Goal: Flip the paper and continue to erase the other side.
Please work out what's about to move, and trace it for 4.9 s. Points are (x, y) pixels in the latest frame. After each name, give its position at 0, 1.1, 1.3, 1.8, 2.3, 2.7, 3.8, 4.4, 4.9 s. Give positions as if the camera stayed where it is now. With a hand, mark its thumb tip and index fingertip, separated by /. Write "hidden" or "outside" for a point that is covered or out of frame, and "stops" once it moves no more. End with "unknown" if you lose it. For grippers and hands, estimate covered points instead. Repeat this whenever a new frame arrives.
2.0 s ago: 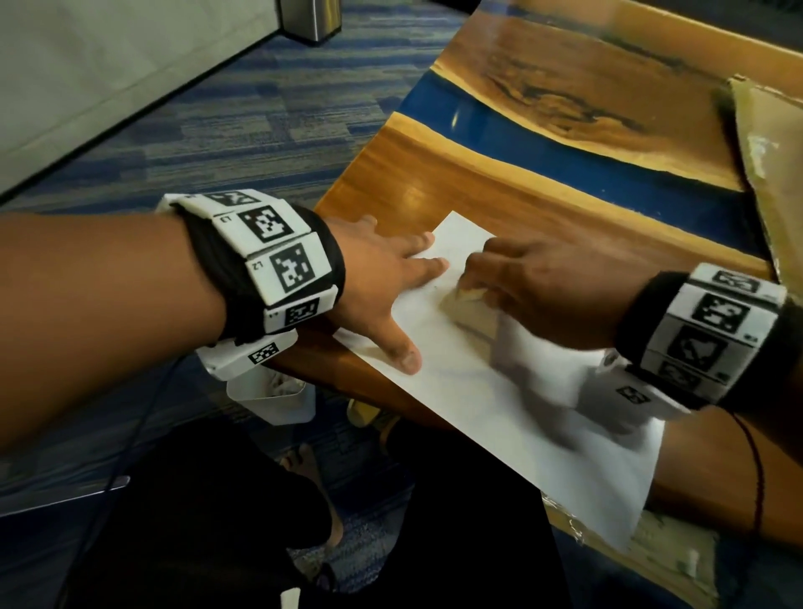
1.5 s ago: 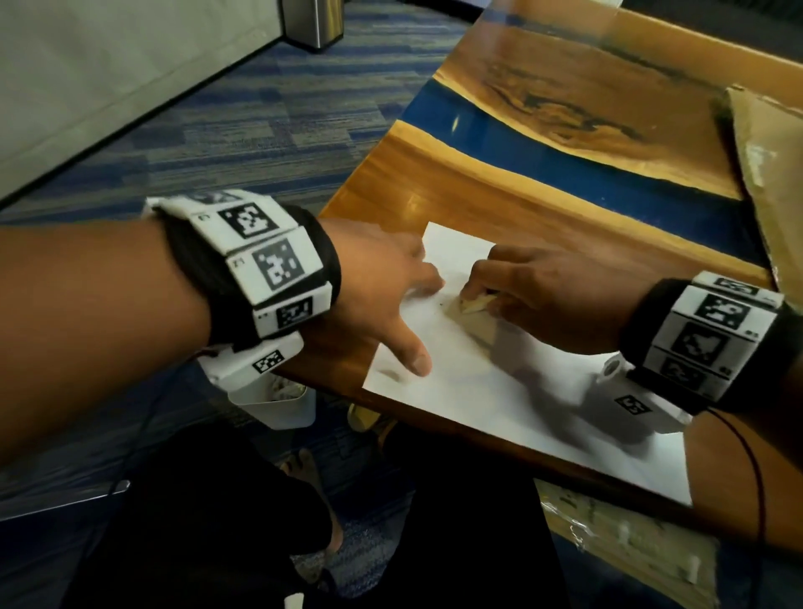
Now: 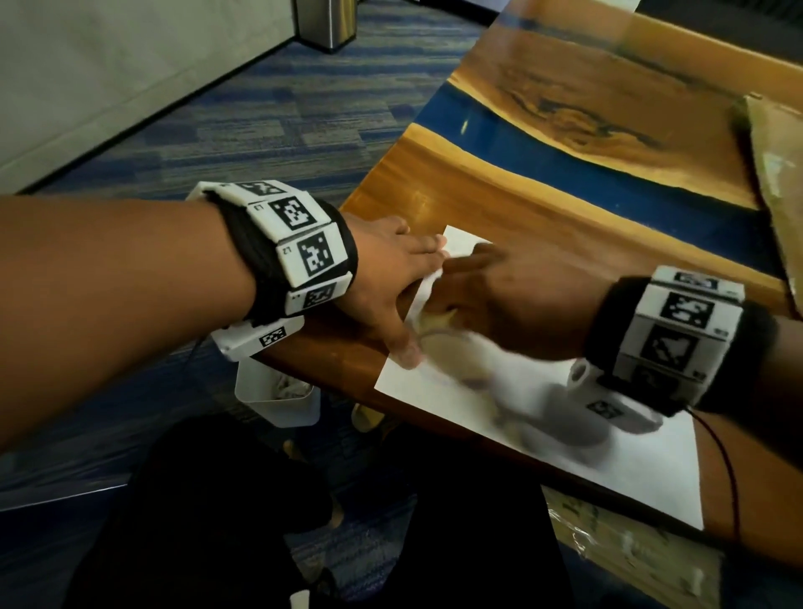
white paper sheet: (529, 370) (522, 368) (524, 365) (523, 365) (521, 363) (520, 363) (518, 386) (522, 395) (526, 394)
white eraser with sleeve: (437, 321) (468, 278) hidden hidden hidden (479, 301) hidden hidden hidden
right hand: (448, 320)/(424, 317) (472, 280)/(458, 271) (461, 294)/(444, 284) (466, 292)/(447, 285) (463, 342)/(447, 342) (481, 307)/(465, 299) (445, 335)/(413, 322) (459, 335)/(441, 324) (473, 295)/(458, 283)

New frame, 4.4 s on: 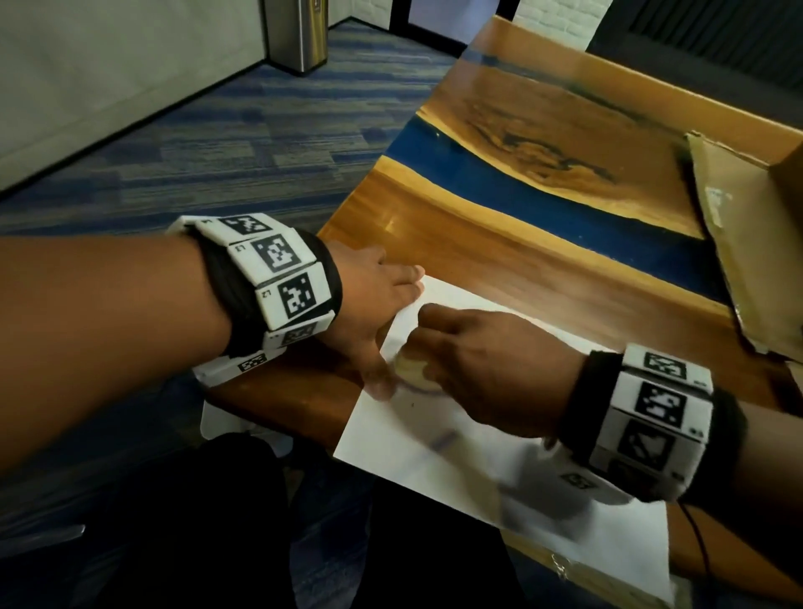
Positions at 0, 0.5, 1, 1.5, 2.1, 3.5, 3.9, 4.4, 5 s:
white paper sheet: (496, 433) (499, 432) (491, 433) (460, 441) (449, 453) (366, 423) (350, 415) stops
left hand: (388, 396)/(420, 284) (403, 397)/(427, 290) (386, 396)/(426, 287) (391, 351)/(424, 290) (393, 383)/(432, 291) (397, 402)/(444, 303) (435, 413)/(454, 301) (436, 416)/(466, 303) (434, 416)/(465, 303)
right hand: (432, 375)/(414, 363) (445, 334)/(430, 320) (450, 386)/(430, 384) (487, 336)/(474, 322) (440, 363)/(413, 346) (488, 358)/(452, 348) (497, 337)/(469, 320) (487, 378)/(449, 374) (492, 344)/(461, 331)

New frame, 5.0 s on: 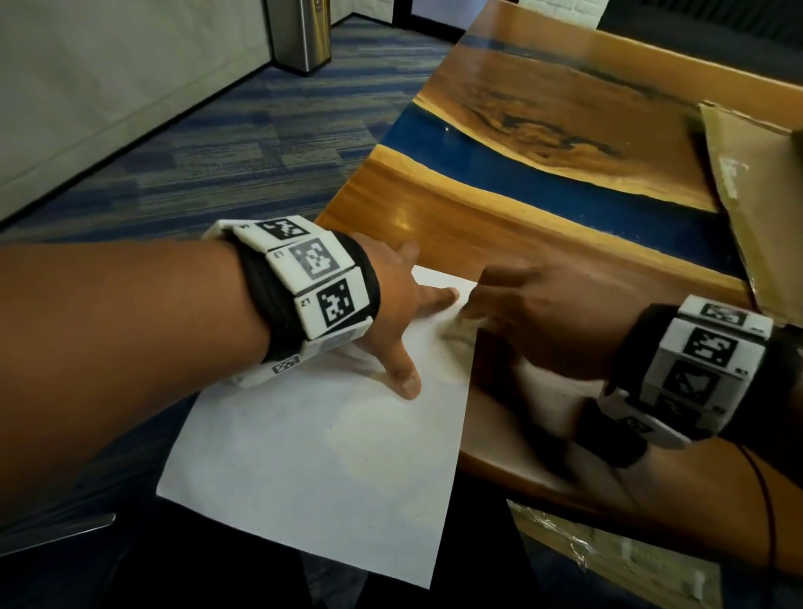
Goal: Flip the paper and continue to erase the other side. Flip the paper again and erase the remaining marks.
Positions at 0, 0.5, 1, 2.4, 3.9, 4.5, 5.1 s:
white paper sheet: (344, 399) (342, 403) (346, 400) (353, 398) (327, 310) (449, 64) (420, 268)
white eraser with sleeve: hidden hidden hidden (437, 377) hidden (550, 301) (550, 301)
left hand: (428, 395)/(460, 285) (425, 400)/(426, 278) (416, 398)/(411, 277) (420, 394)/(408, 274) (274, 205)/(252, 212) outside (317, 242)/(296, 157)
right hand: (484, 323)/(455, 311) (447, 341)/(454, 336) (493, 271)/(500, 271) (441, 388)/(426, 373) (512, 296)/(502, 283) (599, 98)/(570, 106) (522, 253)/(517, 262)

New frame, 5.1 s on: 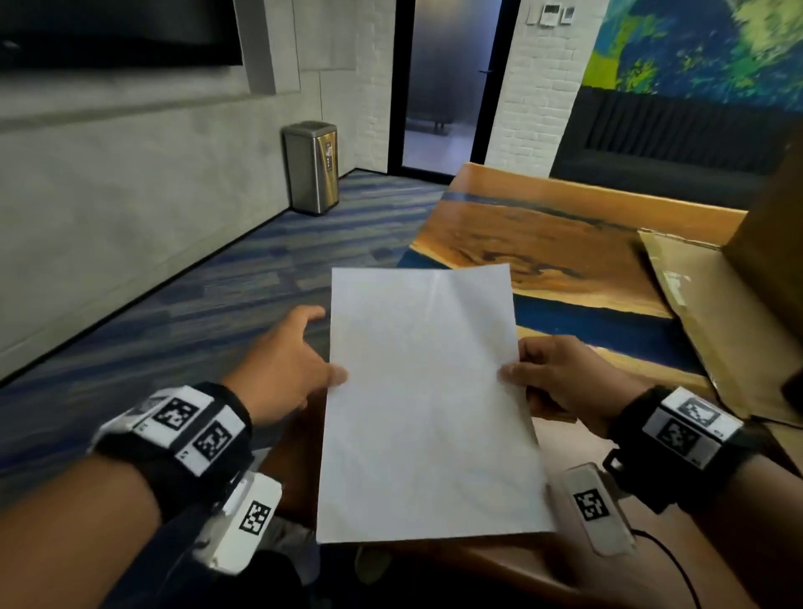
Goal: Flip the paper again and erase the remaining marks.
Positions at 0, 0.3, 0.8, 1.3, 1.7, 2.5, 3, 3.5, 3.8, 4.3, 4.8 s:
white paper sheet: (427, 389) (421, 450) (424, 454) (441, 482) (441, 479) (442, 478) (394, 482) (378, 486) stops
white eraser with sleeve: (538, 407) (538, 407) (508, 369) (401, 404) (385, 436) (442, 409) (472, 394) (459, 460) (457, 462) (455, 467) (451, 410)
left hand: (346, 374)/(330, 312) (358, 457)/(354, 398) (360, 458)/(350, 381) (379, 480)/(375, 386) (375, 492)/(375, 384) (375, 494)/(387, 388) (356, 460)/(366, 375) (424, 503)/(431, 399) (430, 504)/(445, 406) (428, 506)/(445, 407) (424, 504)/(426, 395)
right hand: (505, 372)/(502, 380) (517, 395)/(519, 387) (509, 379)/(497, 366) (395, 408)/(394, 403) (386, 432)/(376, 425) (426, 403)/(426, 398) (475, 397)/(477, 396) (459, 459)/(445, 450) (468, 449)/(450, 444) (459, 467)/(445, 459) (454, 415)/(446, 399)

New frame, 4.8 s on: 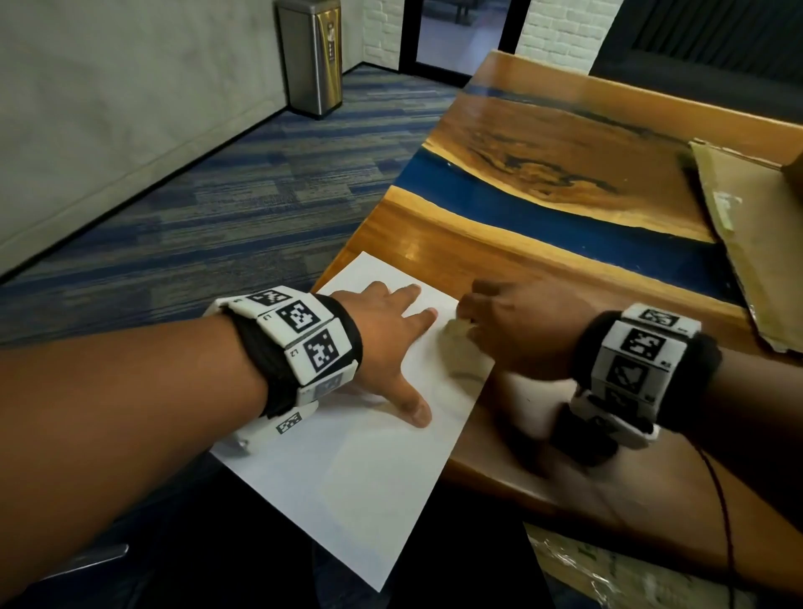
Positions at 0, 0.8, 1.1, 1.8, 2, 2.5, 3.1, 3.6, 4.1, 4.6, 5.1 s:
white paper sheet: (380, 399) (381, 397) (400, 372) (400, 368) (417, 353) (430, 335) (437, 340) (456, 370) (456, 371) (457, 370) (394, 417)
white eraser with sleeve: (460, 326) (489, 340) (499, 328) (468, 393) (506, 333) (415, 410) (481, 375) (399, 342) (404, 319) (434, 384) (493, 364)
left hand: (425, 420)/(433, 309) (434, 417)/(441, 309) (438, 409)/(433, 311) (430, 418)/(446, 321) (426, 411)/(432, 314) (399, 420)/(400, 310) (368, 390)/(358, 288) (373, 419)/(378, 307) (373, 420)/(378, 304) (371, 426)/(394, 313) (426, 397)/(422, 303)
right hand: (464, 331)/(456, 315) (488, 344)/(473, 327) (499, 329)/(490, 321) (471, 396)/(450, 379) (506, 331)/(494, 321) (428, 428)/(424, 413) (480, 383)/(464, 369) (402, 342)/(390, 333) (412, 322)/(405, 315) (442, 385)/(427, 379) (496, 363)/(483, 357)

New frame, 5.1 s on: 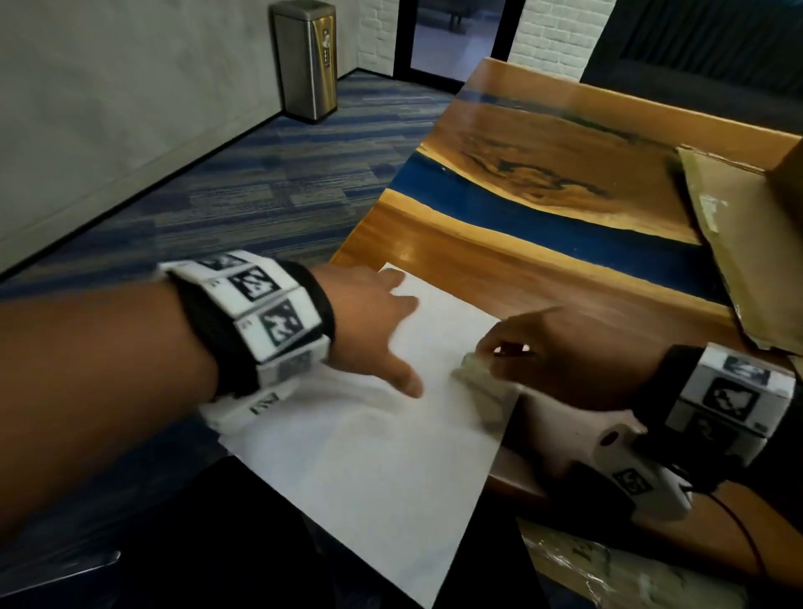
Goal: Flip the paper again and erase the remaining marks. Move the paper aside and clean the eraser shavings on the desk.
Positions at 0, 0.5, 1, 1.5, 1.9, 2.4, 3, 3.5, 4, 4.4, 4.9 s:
white paper sheet: (389, 414) (397, 408) (389, 405) (379, 398) (349, 377) (382, 261) (441, 169) (494, 166) (498, 223) (484, 222) (492, 218)
white eraser with sleeve: (487, 362) (469, 371) (483, 376) (525, 346) (571, 337) (579, 337) (589, 338) (589, 338) (589, 338) (543, 248) (551, 249)
left hand: (420, 394)/(417, 303) (437, 431)/(455, 322) (425, 429)/(459, 327) (408, 426)/(460, 335) (352, 322)/(308, 291) (311, 196)/(304, 186) (326, 189)/(335, 185) (400, 211)/(385, 139) (402, 239)/(418, 249) (408, 244)/(421, 226) (431, 372)/(426, 334)
right hand: (490, 361)/(476, 355) (479, 369)/(461, 360) (488, 375)/(463, 358) (528, 341)/(511, 334) (555, 326)/(557, 297) (476, 290)/(485, 269) (530, 202)/(518, 210) (538, 213)/(537, 214) (531, 285)/(536, 284) (533, 251)/(532, 239) (474, 377)/(452, 345)

